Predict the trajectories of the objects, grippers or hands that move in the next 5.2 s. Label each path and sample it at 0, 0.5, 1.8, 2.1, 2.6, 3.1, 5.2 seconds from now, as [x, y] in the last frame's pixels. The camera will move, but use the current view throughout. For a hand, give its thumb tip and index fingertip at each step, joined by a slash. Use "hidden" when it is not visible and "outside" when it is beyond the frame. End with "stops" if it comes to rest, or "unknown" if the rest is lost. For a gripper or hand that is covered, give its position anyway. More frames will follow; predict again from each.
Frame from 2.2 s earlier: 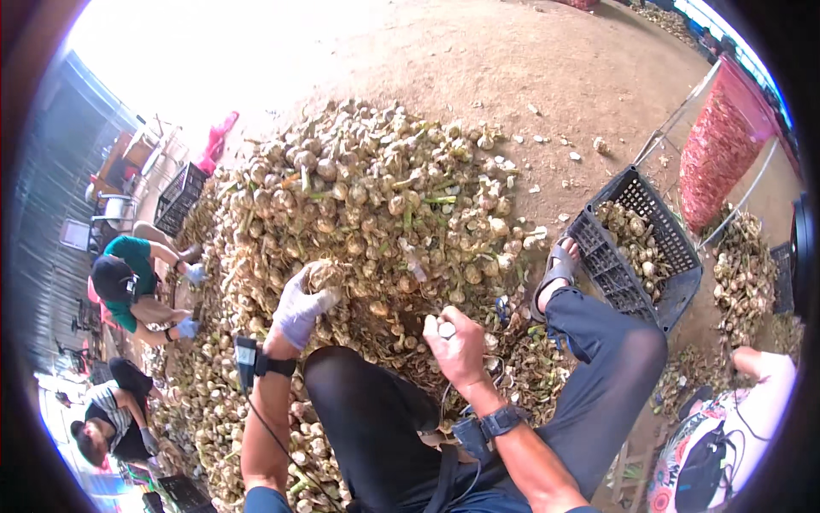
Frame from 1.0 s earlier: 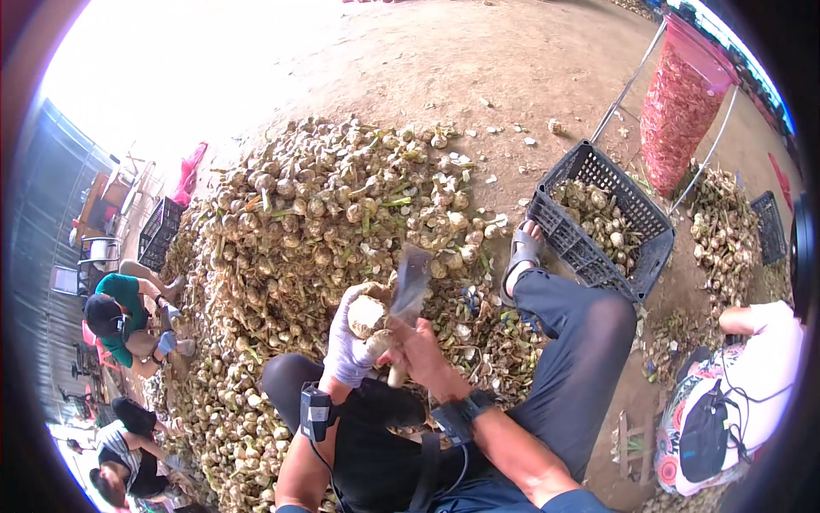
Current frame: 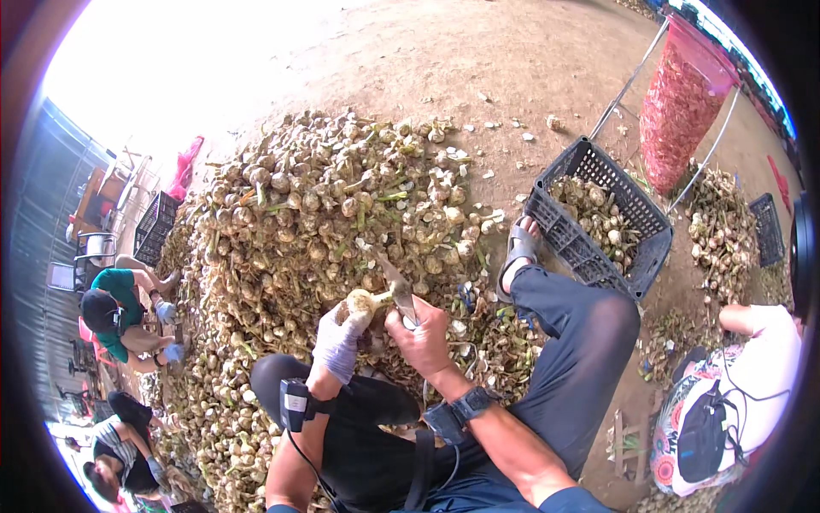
cleaver with wooden handle: [398, 287] [425, 311] [437, 295] [372, 293] [358, 328] hidden [441, 299]
garlic bulb: [360, 304] [187, 376] hidden hidden hidden hidden hidden
garlic bulb: hidden hidden [322, 293] [327, 291] [354, 302] [391, 326] [253, 465]
left hand: [366, 309]/[372, 305] [187, 388]/[193, 366] [333, 293]/[328, 285] [347, 314]/[337, 275] [371, 333]/[357, 289] [400, 332]/[399, 298] [237, 476]/[238, 465]
right hand: [394, 309]/[400, 316] [429, 331]/[435, 339] [422, 318]/[425, 332] [386, 316]/[398, 314] [381, 330]/[391, 319] [439, 303]/[445, 303] [417, 319]/[419, 333]

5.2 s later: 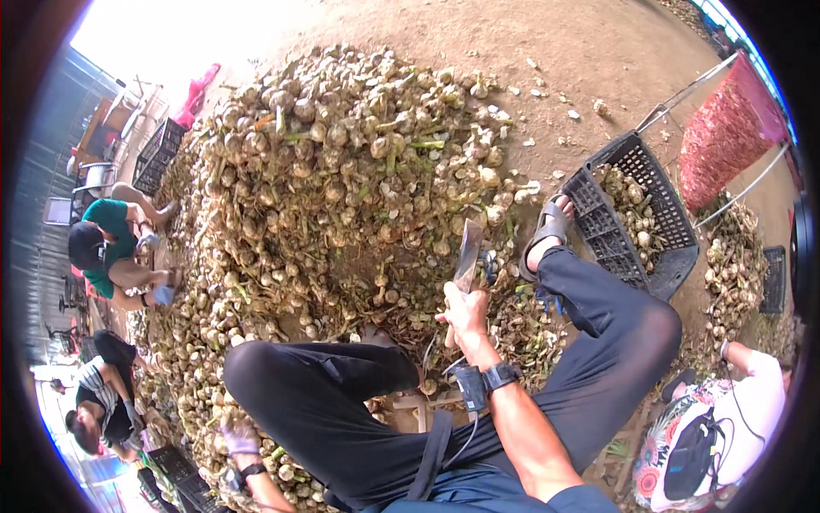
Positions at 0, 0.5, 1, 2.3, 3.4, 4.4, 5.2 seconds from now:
cleaver with wooden handle: [468, 265] [459, 271] [439, 261] [478, 243] [505, 227] [436, 274] [460, 263]
garlic bulb: hidden hidden [324, 264] [395, 277] [414, 280] [398, 282] [213, 325]
left hand: [217, 429]/[219, 418] [349, 329]/[334, 319] [324, 277]/[323, 261] [412, 292]/[404, 257] [421, 280]/[418, 258] [392, 268]/[411, 265] [204, 316]/[208, 300]
right hand: [438, 282]/[437, 298] [442, 290]/[440, 307] [424, 283]/[427, 295] [455, 264]/[452, 274] [454, 252]/[461, 256] [430, 277]/[443, 278] [451, 290]/[453, 292]

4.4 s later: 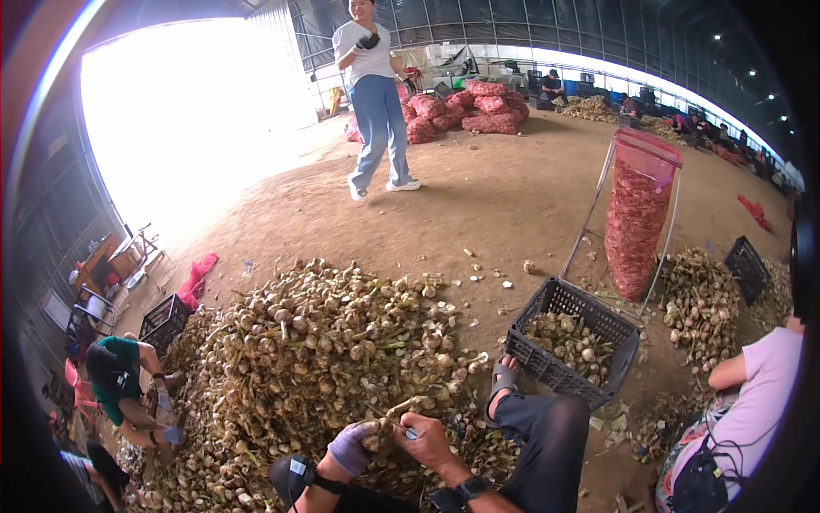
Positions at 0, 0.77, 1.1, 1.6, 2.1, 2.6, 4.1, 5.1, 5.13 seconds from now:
cleaver with wooden handle: [398, 426] [427, 425] [439, 420] [430, 429] [431, 434] [421, 426] [381, 438] [430, 407] [432, 408]
garlic bulb: [375, 435] [239, 463] hidden hidden hidden hidden hidden hidden hidden
garlic bulb: hidden hidden hidden hidden hidden hidden [380, 422] [397, 424] [397, 424]
left hand: [370, 426]/[383, 424] [234, 454]/[235, 446] outside [305, 469]/[288, 460] [347, 462]/[332, 459] [320, 435]/[328, 433] [391, 449]/[375, 409] [413, 438]/[403, 409] [411, 438]/[402, 410]
right hand: [395, 428]/[404, 428] [424, 445]/[427, 447] [430, 441]/[437, 448] [422, 451]/[426, 457] [426, 453]/[433, 457] [410, 446]/[413, 456] [396, 446]/[409, 435] [414, 428]/[415, 431] [413, 426]/[416, 429]

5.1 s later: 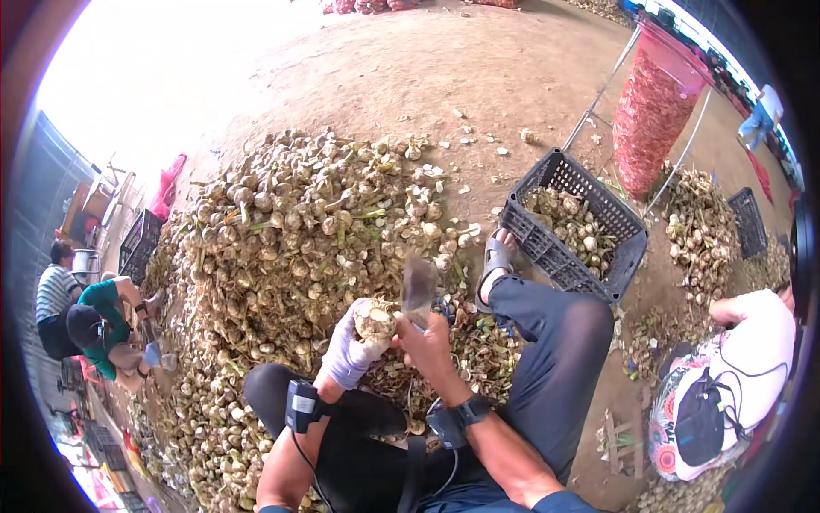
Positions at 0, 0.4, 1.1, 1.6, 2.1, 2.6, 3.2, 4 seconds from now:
cleaver with wooden handle: [418, 295] [382, 354] [400, 345] [418, 300] [440, 284] [407, 333] [448, 310] [431, 318]
garlic bulb: [375, 319] [378, 327] [394, 331] [387, 331] [386, 319] [362, 310] [250, 487] hidden
left hand: [394, 339]/[381, 300] [392, 352]/[388, 320] [395, 358]/[405, 340] [408, 364]/[397, 308] [394, 333]/[371, 296] [365, 313]/[366, 297] [239, 485]/[239, 475] [340, 366]/[326, 357]
right hand: [395, 319]/[400, 323] [399, 342]/[411, 336] [413, 335]/[420, 331] [404, 328]/[394, 331] [413, 308]/[410, 314] [404, 348]/[406, 354] [433, 328]/[438, 337] [426, 337]/[429, 346]

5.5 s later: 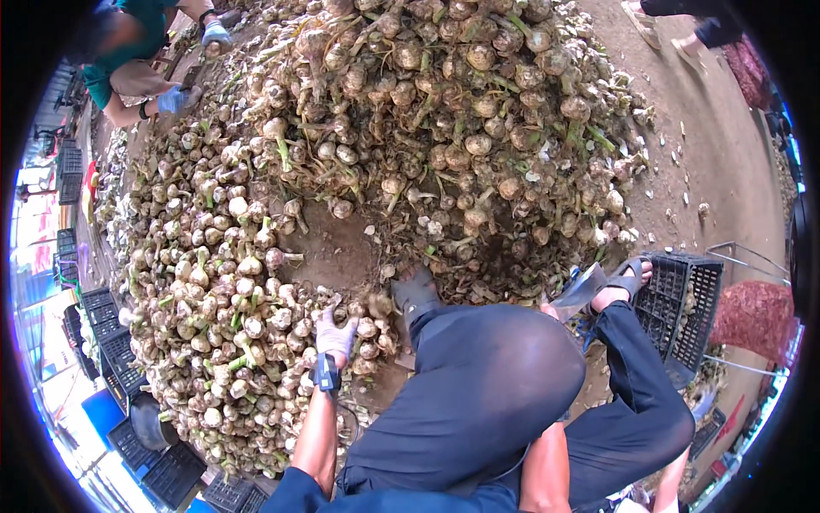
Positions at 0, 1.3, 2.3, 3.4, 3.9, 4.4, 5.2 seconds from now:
cleaver with wooden handle: [575, 294] [567, 291] [575, 294] [571, 293] [581, 293] [614, 301] [617, 320]
garlic bulb: [341, 208] [341, 208] [341, 208] [341, 208] [362, 212] [619, 263] [603, 333]
left hand: [363, 323]/[333, 306] [419, 249]/[383, 229] [380, 347]/[356, 318] [337, 242]/[326, 211] [363, 223]/[350, 205] [596, 306]/[608, 238] [591, 339]/[607, 301]
right hand: [547, 304]/[543, 318] [558, 295]/[553, 308] [544, 307]/[539, 316] [523, 315]/[527, 308] [535, 305]/[530, 312] [607, 332]/[609, 340] [613, 309]/[609, 317]

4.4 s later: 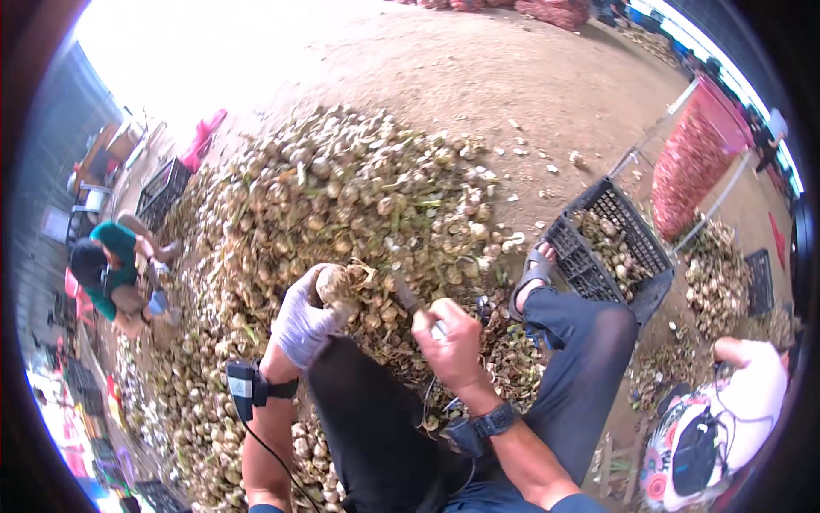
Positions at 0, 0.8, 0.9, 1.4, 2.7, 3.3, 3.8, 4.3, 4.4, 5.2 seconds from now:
cleaver with wooden handle: [409, 299] [489, 307] [487, 281] [479, 282] [464, 311] [449, 321] [454, 311] [451, 302] [447, 307] [403, 348]
garlic bulb: [334, 283] [399, 319] [403, 308] [408, 316] hidden hidden hidden hidden hidden hidden
garlic bulb: hidden hidden hidden hidden hidden hidden hidden hidden [373, 271] [408, 321]
left hand: [357, 307]/[353, 276] [419, 329]/[411, 302] [422, 322]/[413, 293] [418, 322]/[418, 296] [236, 434]/[223, 428] [311, 367]/[303, 350] unknown
right hand: [424, 318]/[434, 321] [475, 303]/[480, 309] [469, 301]/[470, 311] [446, 311]/[443, 310] [447, 335]/[447, 342] [429, 352]/[432, 361] [442, 329]/[440, 342] [440, 315]/[443, 325] [456, 320]/[464, 325] [437, 342]/[440, 339]

